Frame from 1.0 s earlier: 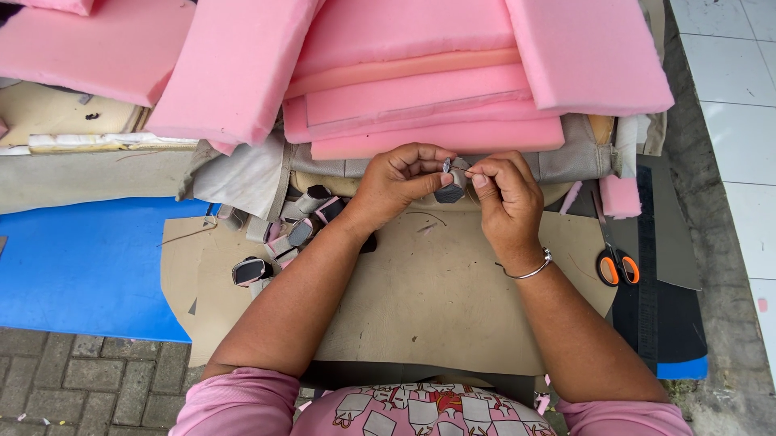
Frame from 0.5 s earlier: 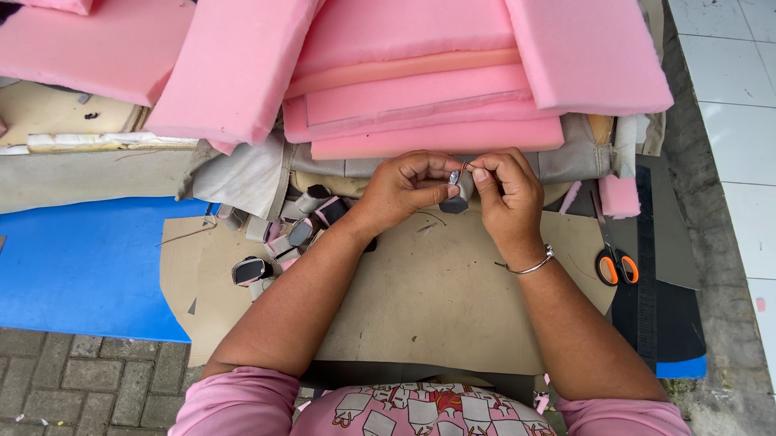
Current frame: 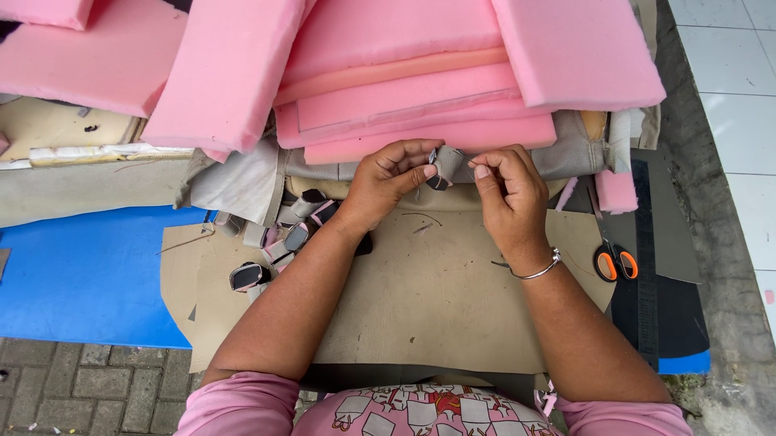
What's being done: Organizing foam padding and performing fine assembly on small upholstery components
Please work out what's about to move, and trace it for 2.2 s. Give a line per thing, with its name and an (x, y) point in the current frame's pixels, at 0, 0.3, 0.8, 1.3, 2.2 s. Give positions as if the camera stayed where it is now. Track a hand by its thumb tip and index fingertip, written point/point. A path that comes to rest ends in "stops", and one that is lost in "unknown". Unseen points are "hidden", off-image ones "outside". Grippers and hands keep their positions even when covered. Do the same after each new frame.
small gray fabric-wrapped cylinder: (445, 166) (445, 163) (427, 158) (423, 165) (440, 162)
left hand: (438, 168)/(439, 141) (435, 167)/(436, 137) (422, 163)/(431, 134) (431, 180)/(423, 131) (435, 178)/(434, 138)
right hand: (484, 163)/(475, 164) (483, 166)/(481, 153) (470, 181)/(468, 167) (538, 140)/(528, 142) (452, 179)/(459, 150)

